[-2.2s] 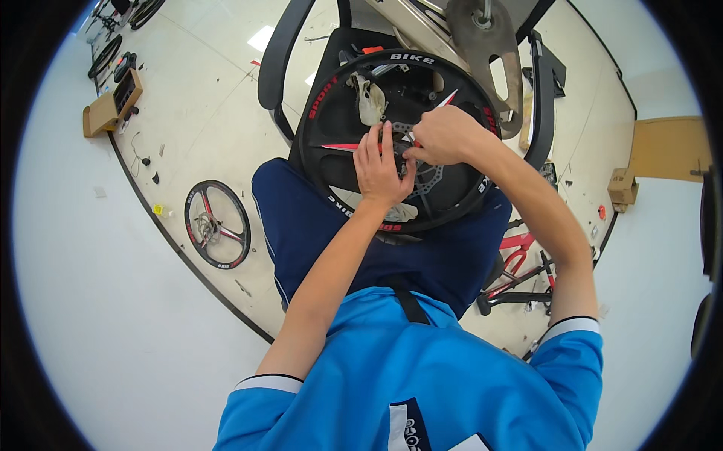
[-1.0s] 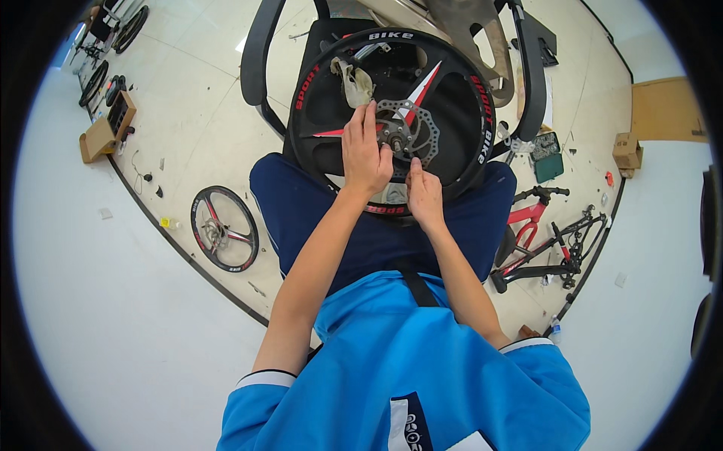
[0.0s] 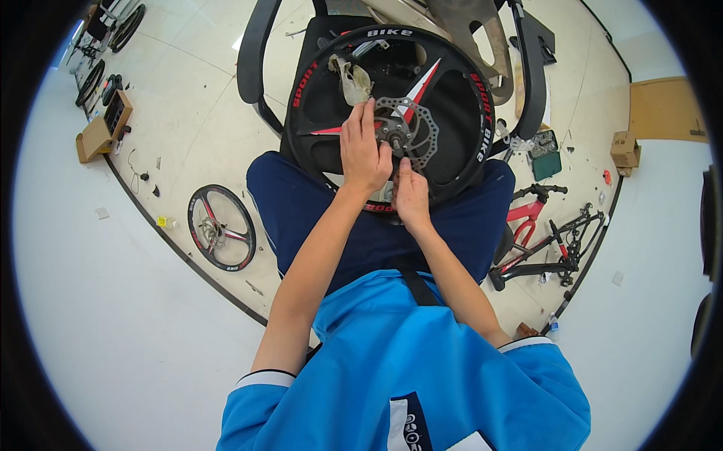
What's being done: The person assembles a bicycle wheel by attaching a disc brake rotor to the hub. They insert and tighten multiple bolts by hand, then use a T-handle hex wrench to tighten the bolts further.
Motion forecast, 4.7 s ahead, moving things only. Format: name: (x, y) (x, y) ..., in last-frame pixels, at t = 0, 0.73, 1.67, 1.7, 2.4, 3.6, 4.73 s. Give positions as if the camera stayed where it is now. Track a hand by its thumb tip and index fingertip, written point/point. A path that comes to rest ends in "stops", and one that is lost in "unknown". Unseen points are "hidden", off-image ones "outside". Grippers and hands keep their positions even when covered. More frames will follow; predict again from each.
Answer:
thin dark hex wrench: (398, 167) (403, 162) (411, 158) (411, 160) (409, 157) (430, 188) (427, 165)
right hand: (404, 159)/(393, 188) (406, 158)/(406, 190) (411, 161)/(415, 169) (410, 161)/(415, 170) (410, 157)/(415, 172) (452, 175)/(445, 205) (429, 157)/(430, 188)

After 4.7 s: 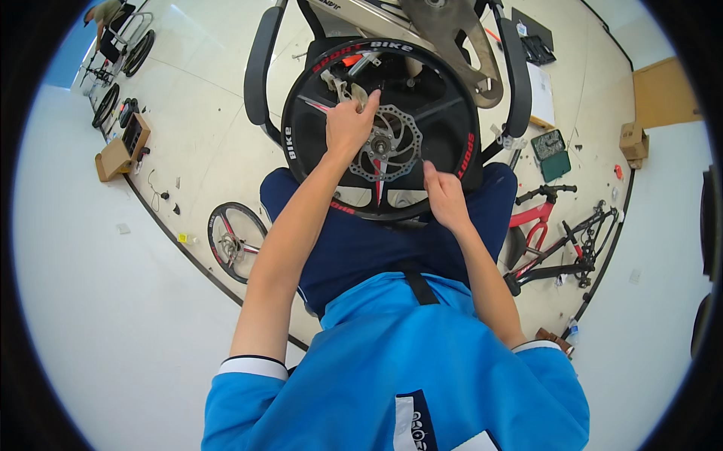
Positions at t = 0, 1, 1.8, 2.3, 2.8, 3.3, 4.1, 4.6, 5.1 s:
thin dark hex wrench: (425, 171) (393, 163) (395, 160) (397, 167) (424, 191) (446, 213) (421, 177) (402, 151) (400, 151)
left hand: (379, 94)/(360, 119) (375, 98)/(360, 122) (373, 98)/(360, 121) (373, 102)/(365, 123) (375, 99)/(366, 120) (421, 120)/(397, 117) (423, 130)/(383, 119) (406, 110)/(371, 124) (408, 107)/(373, 122)
right hand: (425, 164)/(430, 194) (394, 158)/(398, 185) (397, 157)/(409, 173) (399, 163)/(417, 177) (379, 124)/(401, 117) (450, 215)/(445, 243) (449, 200)/(448, 224) (404, 153)/(408, 169) (401, 153)/(408, 165)

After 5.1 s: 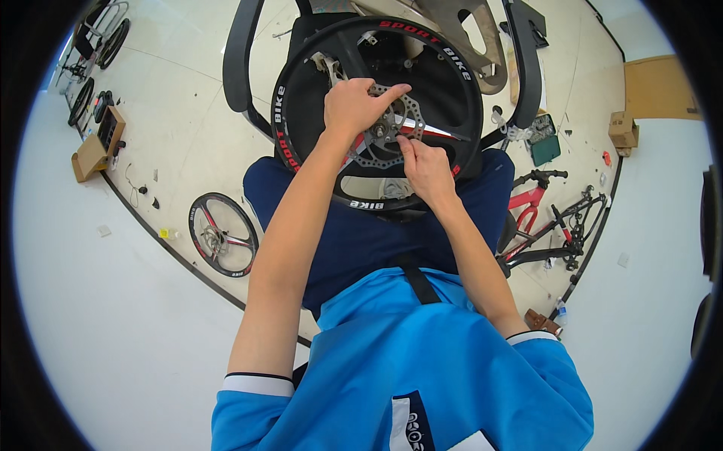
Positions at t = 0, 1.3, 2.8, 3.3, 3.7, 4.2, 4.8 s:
left hand: (408, 90)/(368, 105) (408, 87)/(367, 105) (410, 95)/(370, 104) (398, 84)/(360, 110) (356, 87)/(341, 129) stops
right hand: (400, 139)/(406, 152) (401, 136)/(407, 151) (397, 119)/(416, 111) (438, 187)/(444, 209) (409, 147)/(417, 166) (396, 143)/(407, 160) (393, 145)/(403, 166)

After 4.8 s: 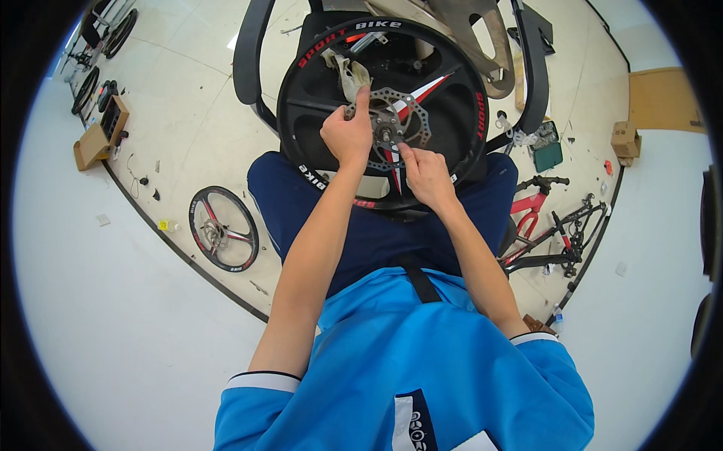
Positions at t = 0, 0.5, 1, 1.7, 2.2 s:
thin dark hex wrench: (399, 148) (396, 150) (404, 142) (416, 136) (404, 152)
right hand: (400, 144)/(409, 165) (399, 146)/(413, 167) (408, 142)/(437, 135) (428, 112)/(445, 127) (409, 149)/(428, 159)

